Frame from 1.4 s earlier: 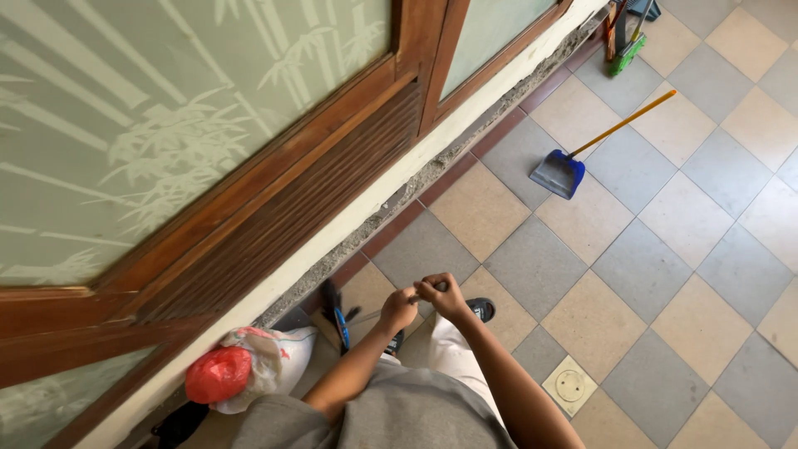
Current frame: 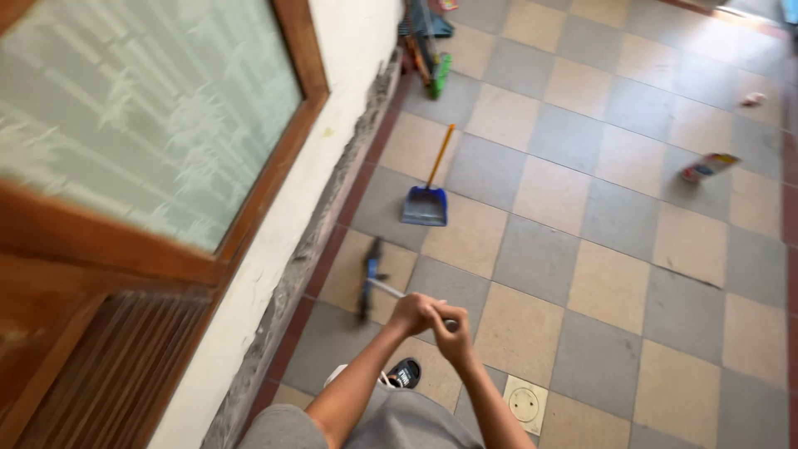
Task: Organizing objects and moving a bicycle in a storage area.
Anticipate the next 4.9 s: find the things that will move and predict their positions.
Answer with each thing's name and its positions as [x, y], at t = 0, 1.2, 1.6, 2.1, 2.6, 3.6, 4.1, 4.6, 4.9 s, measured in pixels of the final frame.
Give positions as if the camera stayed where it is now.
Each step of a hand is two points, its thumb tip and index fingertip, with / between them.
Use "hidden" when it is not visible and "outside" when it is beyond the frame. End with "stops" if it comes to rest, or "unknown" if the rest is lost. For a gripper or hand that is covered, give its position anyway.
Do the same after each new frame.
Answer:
broom with white handle and black bristles: [387, 289] [479, 308] [439, 427] [472, 337] outside [551, 408] [586, 448] [591, 446] [590, 349]
left hand: [447, 306]/[442, 312] [464, 407]/[452, 390] outside [420, 393]/[422, 391] outside [485, 446]/[488, 446] outside outside [533, 411]/[536, 415]
right hand: [427, 312]/[434, 313] [464, 405]/[449, 402] [426, 438]/[415, 437] [419, 395]/[407, 410] outside outside outside outside [570, 427]/[563, 444]

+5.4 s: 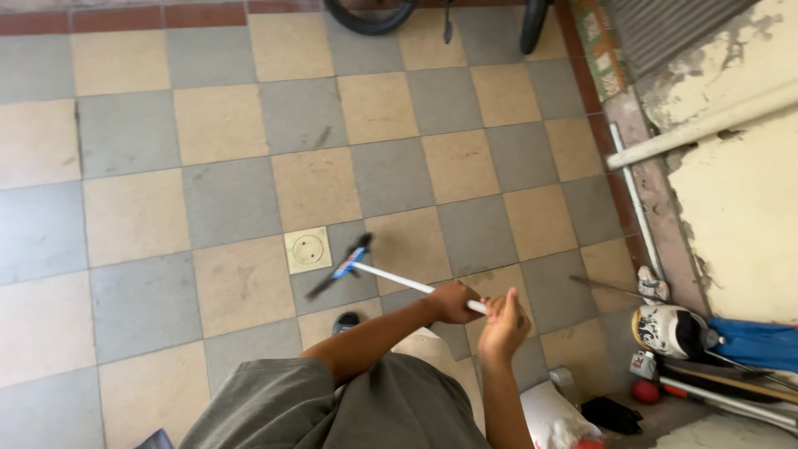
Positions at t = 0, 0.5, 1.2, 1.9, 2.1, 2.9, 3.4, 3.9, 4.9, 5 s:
broom with white handle and black bristles: [389, 276] [470, 241] [445, 219] [499, 207] [455, 179] [638, 158] [523, 84] [628, 85] [755, 110] [717, 100]
left hand: [484, 316]/[476, 312] [481, 283]/[481, 276] [520, 262]/[515, 265] [518, 261]/[518, 257] [490, 233]/[489, 233] [620, 193]/[621, 193] [551, 148]/[547, 149] [657, 137]/[650, 136] [732, 148]/[724, 147] [713, 148]/[705, 146]
right hand: [515, 292]/[501, 314] [472, 266]/[472, 273] [558, 242]/[552, 259] [538, 240]/[553, 249] [531, 214]/[533, 227] [630, 153]/[632, 160] [590, 121]/[592, 128] [697, 105]/[699, 117] [748, 114]/[764, 119] [748, 115]/[761, 121]

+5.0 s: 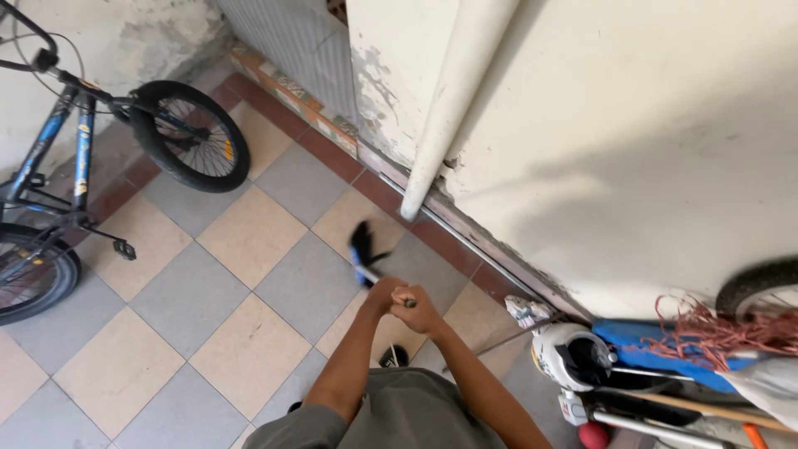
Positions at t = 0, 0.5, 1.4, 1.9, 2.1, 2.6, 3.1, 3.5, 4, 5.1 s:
broom with white handle and black bristles: [367, 272] [364, 298] [316, 323] [393, 280] [383, 277] [246, 296] [235, 264] [297, 185] [237, 263] [146, 258]
left hand: [410, 307]/[404, 302] [451, 296]/[447, 290] [408, 320]/[399, 319] [466, 289]/[462, 288] [437, 290]/[440, 284] [329, 301]/[328, 298] [328, 238]/[321, 241] [346, 208]/[345, 208] [316, 243]/[310, 243] [227, 223]/[223, 224]
right hand: [392, 304]/[410, 303] [453, 281]/[455, 292] [419, 322]/[431, 326] [450, 280]/[457, 302] [406, 289]/[410, 293] [308, 304]/[322, 301] [302, 211]/[308, 227] [304, 207]/[317, 209] [291, 219]/[302, 223] [191, 217]/[202, 215]

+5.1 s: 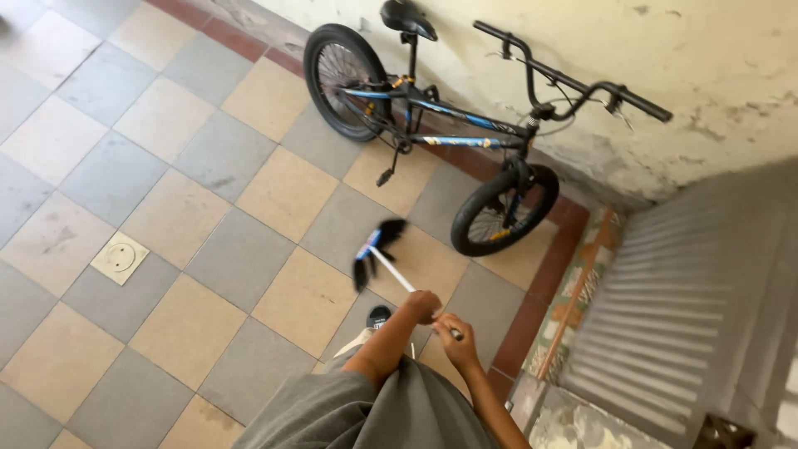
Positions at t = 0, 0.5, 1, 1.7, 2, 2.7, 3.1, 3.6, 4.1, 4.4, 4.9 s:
broom with white handle and black bristles: [389, 266] [347, 250] [440, 311] [287, 240] [285, 240] [228, 312] [192, 168] [114, 142] [180, 210] [146, 127] [136, 195]
left hand: [434, 319]/[432, 313] [411, 261]/[408, 261] [432, 272]/[431, 268] [327, 256]/[317, 257] [358, 243]/[335, 213] [264, 257]/[268, 261] [244, 151]/[248, 162] [170, 114]/[180, 126] [209, 161]/[227, 167] [204, 121]/[202, 123] [169, 139]/[165, 146]
right hand: [435, 322]/[439, 331] [409, 267]/[421, 275] [415, 292]/[424, 293] [335, 278]/[344, 284] [326, 211]/[333, 227] [234, 260]/[249, 240] [238, 159]/[236, 147] [171, 109]/[172, 94] [188, 141]/[188, 125] [190, 120]/[185, 108] [141, 115]/[137, 99]

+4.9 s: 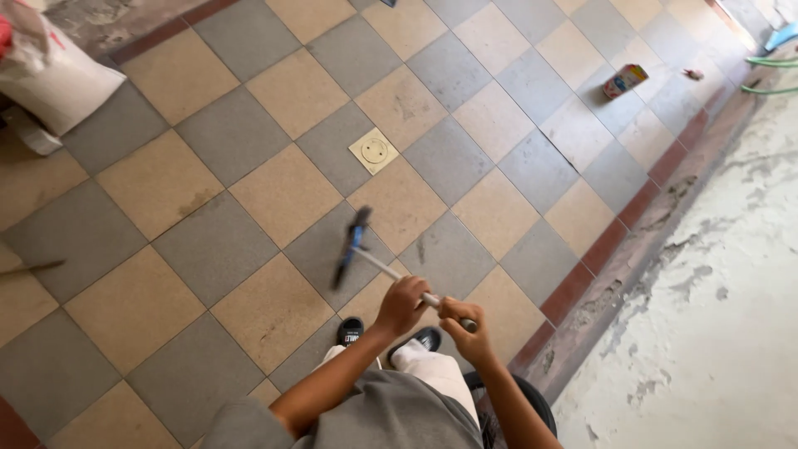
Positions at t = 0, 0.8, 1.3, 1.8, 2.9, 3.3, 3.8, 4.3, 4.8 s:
broom with white handle and black bristles: [377, 263] [445, 215] [388, 198] [364, 149] [298, 13] outside outside outside outside
left hand: [431, 301]/[425, 295] [439, 260]/[444, 241] [450, 217]/[446, 207] [407, 177]/[403, 174] [362, 37]/[350, 56] [418, 48]/[417, 46] [417, 0]/[412, 1] outside outside
right hand: [440, 323]/[457, 325] [431, 277]/[439, 276] [463, 219]/[477, 220] [402, 179]/[412, 179] [351, 25]/[368, 25] [415, 13]/[429, 10] outside outside outside

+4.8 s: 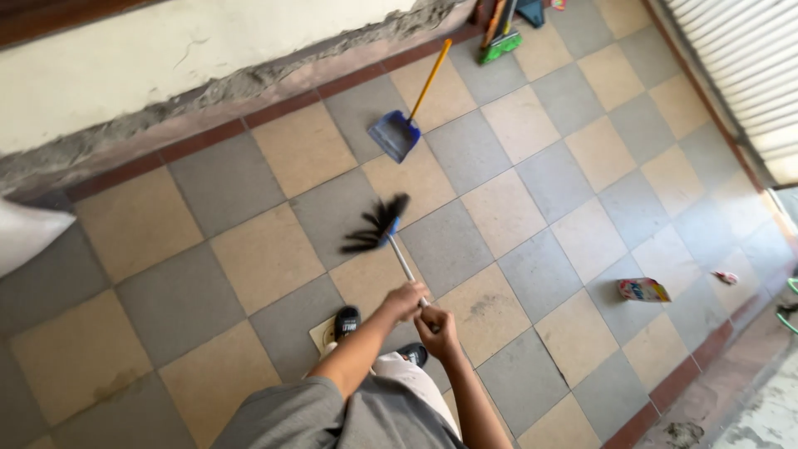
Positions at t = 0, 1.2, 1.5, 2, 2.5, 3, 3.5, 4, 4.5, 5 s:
broom with white handle and black bristles: [400, 257] [345, 274] [414, 287] [532, 386] [591, 349] [581, 364] outside outside outside outside
left hand: [420, 305]/[423, 293] [379, 319]/[383, 309] [441, 335]/[444, 334] [515, 429]/[519, 422] [570, 404]/[578, 404] [527, 370]/[530, 378] outside outside outside outside
right hand: [416, 318]/[430, 326] [375, 338]/[387, 341] [442, 359]/[457, 367] [520, 416]/[526, 432] [615, 423]/[604, 438] [531, 360]/[534, 376] outside outside outside outside

